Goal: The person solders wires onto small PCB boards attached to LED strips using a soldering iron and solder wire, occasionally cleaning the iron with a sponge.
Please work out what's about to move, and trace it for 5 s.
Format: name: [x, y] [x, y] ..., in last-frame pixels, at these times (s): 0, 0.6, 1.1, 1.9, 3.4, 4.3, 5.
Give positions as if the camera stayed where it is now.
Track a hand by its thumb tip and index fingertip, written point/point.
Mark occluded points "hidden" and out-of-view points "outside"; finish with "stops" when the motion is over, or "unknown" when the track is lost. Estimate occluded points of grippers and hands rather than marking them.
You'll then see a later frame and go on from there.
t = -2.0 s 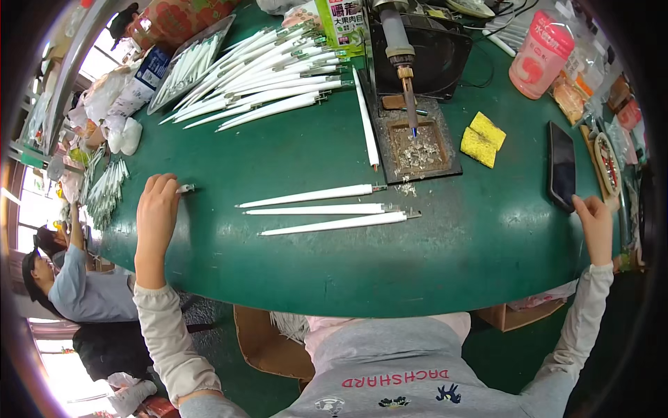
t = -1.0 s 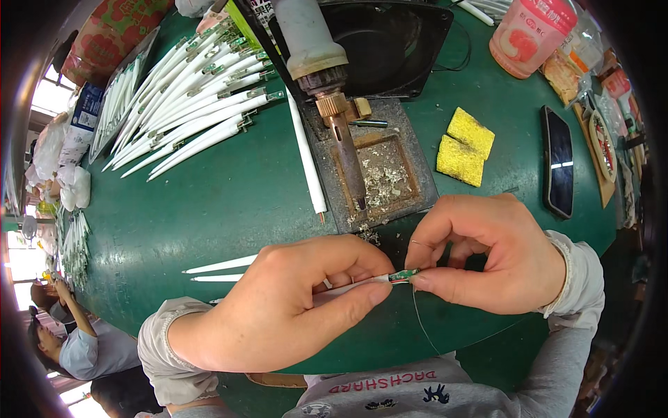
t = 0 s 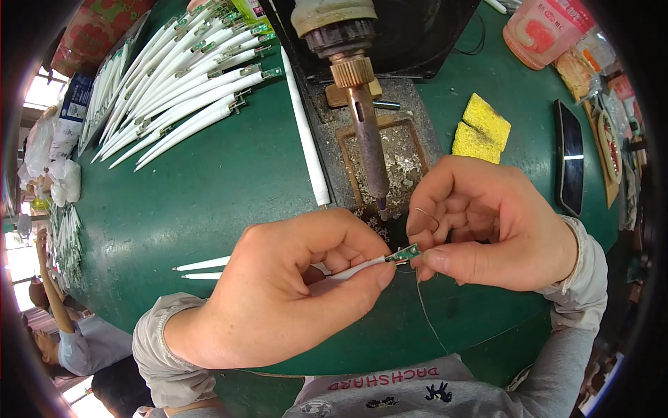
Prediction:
thin solder wire: [420, 291] [427, 286] [428, 287] [423, 281] [421, 286] [437, 278] [432, 283]
white tapered LED stick with circuit board: [332, 279] [316, 267] [300, 259] [294, 243] [297, 242] [353, 296] [298, 323]
white tapered LED stick with circuit board: [188, 130] [188, 130] [188, 130] [188, 130] [188, 130] [188, 130] [241, 132]
left hand: [373, 279]/[375, 265] [360, 258]/[359, 245] [366, 246]/[354, 234] [363, 224]/[349, 222] [361, 218]/[346, 217] [373, 293]/[378, 279] [237, 139]/[229, 124]
right hand: [434, 260]/[422, 224] [436, 221]/[441, 206] [429, 239]/[442, 216] [432, 233]/[445, 209] [421, 226]/[428, 196] [433, 212]/[437, 194] [412, 233]/[418, 213]

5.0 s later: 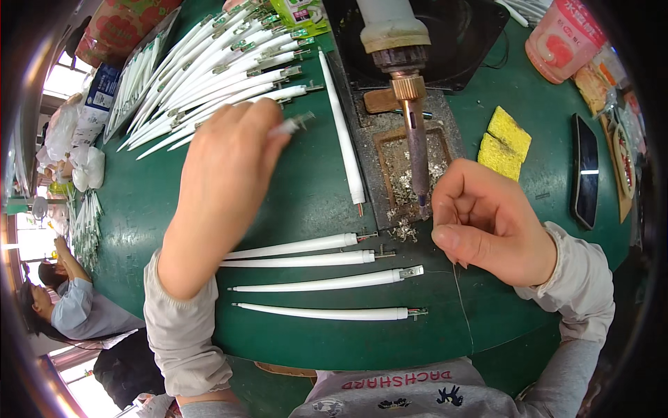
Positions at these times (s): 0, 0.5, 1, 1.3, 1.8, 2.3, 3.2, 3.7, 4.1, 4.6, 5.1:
thin solder wire: [456, 280] [438, 282] [437, 281] [439, 273] [446, 276] [447, 276] [444, 279] [440, 278] [448, 280] [451, 287] [456, 312]
white tapered LED stick with circuit board: [278, 131] [370, 252] [369, 252] [363, 238] [357, 230] [353, 222] [352, 234] [349, 236] [351, 251] [357, 262] [373, 285]
left hand: [277, 137]/[270, 121] [390, 264]/[384, 242] [397, 261]/[394, 249] [396, 250]/[395, 234] [402, 239]/[389, 224] [404, 227]/[386, 211] [401, 233]/[383, 218] [405, 236]/[386, 215] [388, 267]/[382, 247] [386, 272]/[386, 248] [384, 294]/[391, 272]
right hand: [441, 233]/[447, 215] [442, 249]/[439, 225] [438, 255]/[438, 227] [454, 216]/[448, 196] [454, 228]/[465, 209] [455, 232]/[463, 210] [452, 235]/[460, 211] [456, 229]/[461, 201] [450, 248]/[453, 210] [445, 266]/[441, 236] [437, 288]/[440, 271]

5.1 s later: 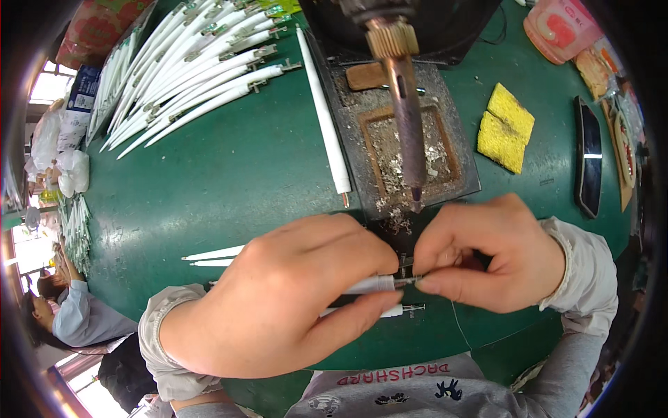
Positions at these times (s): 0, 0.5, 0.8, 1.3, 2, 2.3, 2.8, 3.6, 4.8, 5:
thin solder wire: [454, 311] [457, 317] [444, 283] [435, 288] [441, 282] [441, 276] [437, 278] [433, 276] [467, 279] [465, 280]
white tapered LED stick with circuit board: [360, 286] [303, 286] [346, 293] stops
white tapered LED stick with circuit board: hidden [238, 104] [363, 233] [342, 263] [331, 248] [324, 239] [321, 246] [307, 223] [380, 276] [330, 299]
left hand: [375, 293]/[381, 268] [237, 108]/[233, 96] [353, 238]/[350, 216] [377, 275]/[375, 248] [385, 248]/[375, 231] [397, 232]/[373, 219] [394, 236]/[369, 221] [376, 214]/[357, 203] [366, 287]/[381, 261] [337, 243]/[344, 213]
right hand: [434, 284]/[437, 266] [432, 288]/[436, 273] [441, 250]/[436, 225] [444, 254]/[442, 236] [465, 204]/[460, 179] [451, 227]/[466, 202] [453, 223]/[467, 189] [460, 205]/[465, 178] [450, 228]/[461, 205] [447, 226]/[459, 209]

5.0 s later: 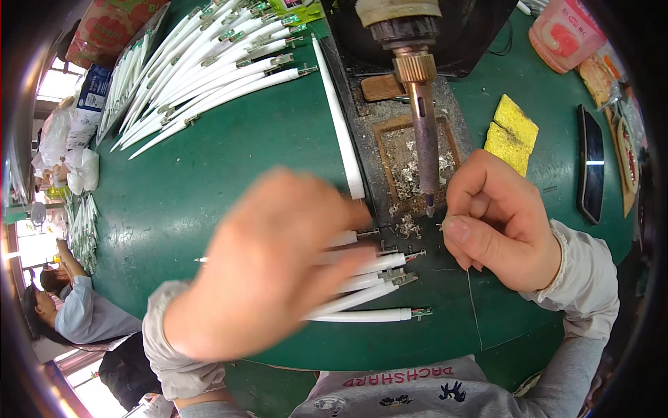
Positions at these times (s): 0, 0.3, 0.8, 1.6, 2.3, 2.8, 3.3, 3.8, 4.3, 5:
thin solder wire: [470, 284] [464, 289] [457, 289] [466, 316] [464, 286] [442, 285] [440, 282] [456, 297] [460, 302] [457, 283]
white tapered LED stick with circuit board: [235, 94] [277, 77] [343, 244] [358, 251] [342, 241] [390, 212] [404, 212] [416, 242] [348, 259] [350, 254]
left hand: [346, 249]/[353, 220] [280, 88]/[277, 71] [371, 251]/[369, 227] [390, 264]/[387, 243] [389, 242]/[385, 218] [400, 230]/[385, 203] [395, 218]/[379, 203] [398, 249]/[399, 230] [417, 263]/[410, 237] [397, 256]/[391, 238]
right hand: [452, 233]/[464, 216] [444, 229]/[456, 219] [447, 253]/[444, 218] [442, 243]/[443, 235] [480, 230]/[480, 210] [461, 220]/[462, 200] [456, 220]/[462, 194] [436, 249]/[448, 239] [440, 265]/[451, 255] [452, 240]/[458, 201]

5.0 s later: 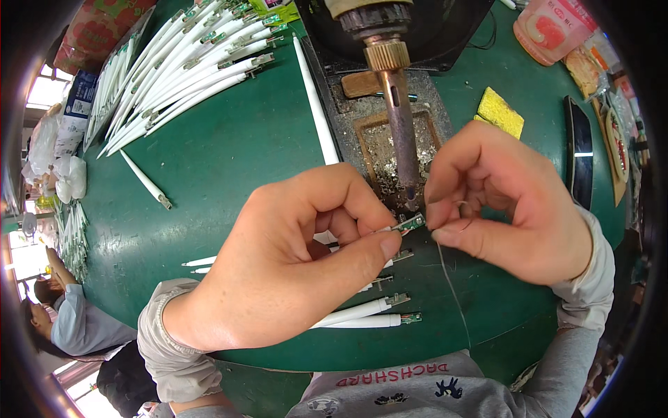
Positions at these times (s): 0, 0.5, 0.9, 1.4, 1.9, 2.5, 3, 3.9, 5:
thin solder wire: [447, 276] [442, 275] [437, 276] [463, 273] [462, 273] [459, 274] [474, 338] [412, 317] [421, 291]
white tapered LED stick with circuit board: [336, 249] [396, 207] [329, 230] [336, 255] [298, 258] [290, 279] stops
white tapered LED stick with circuit board: [145, 180] [145, 180] [145, 180] [145, 180] [145, 180] [145, 180] [185, 201] hidden [361, 271]
left hand: [385, 251]/[378, 233] [385, 222]/[372, 212] [393, 230]/[376, 215] [380, 264]/[372, 242] [311, 261]/[316, 246] [147, 206]/[162, 173] [165, 196]/[169, 185] [380, 305]/[391, 279] [379, 281]/[378, 258]
right hand: [441, 234]/[445, 193] [450, 219]/[463, 190] [449, 224]/[467, 197] [447, 208]/[461, 188] [442, 220]/[454, 197] [436, 219]/[445, 199] [415, 294]/[402, 283] [422, 291]/[413, 262] [431, 264]/[435, 245]

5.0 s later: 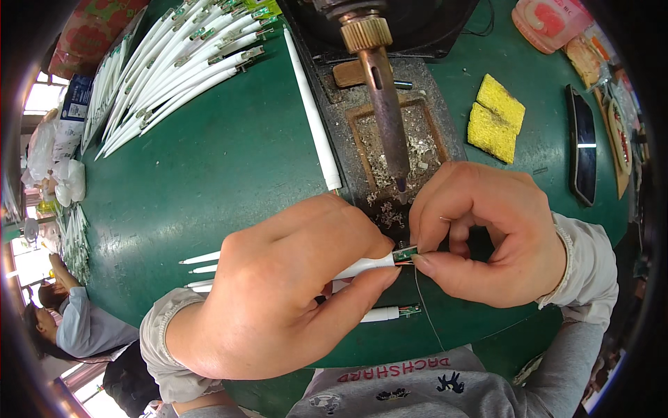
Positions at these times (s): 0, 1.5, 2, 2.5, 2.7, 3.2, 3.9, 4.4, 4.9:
thin solder wire: [419, 288] [424, 278] [428, 273] [432, 271] [428, 263] [432, 255] [453, 262] [456, 262] [453, 270]
white tapered LED stick with circuit board: [355, 269] [314, 234] [319, 242] [324, 239] [319, 231] [313, 225] [321, 264] [328, 277] [328, 277]
left hand: [375, 277]/[373, 254] [369, 238]/[357, 220] [371, 242]/[356, 226] [364, 237]/[354, 223] [372, 233]/[355, 213] [367, 226]/[348, 204] [368, 267]/[358, 240] [327, 208]/[330, 186] [242, 89]/[240, 76]
right hand: [429, 260]/[433, 240] [446, 219]/[462, 184] [430, 241]/[429, 187] [423, 236]/[424, 178] [448, 194]/[445, 144] [465, 170]/[467, 151] [458, 177]/[462, 163] [454, 180]/[458, 167] [439, 196]/[446, 184]

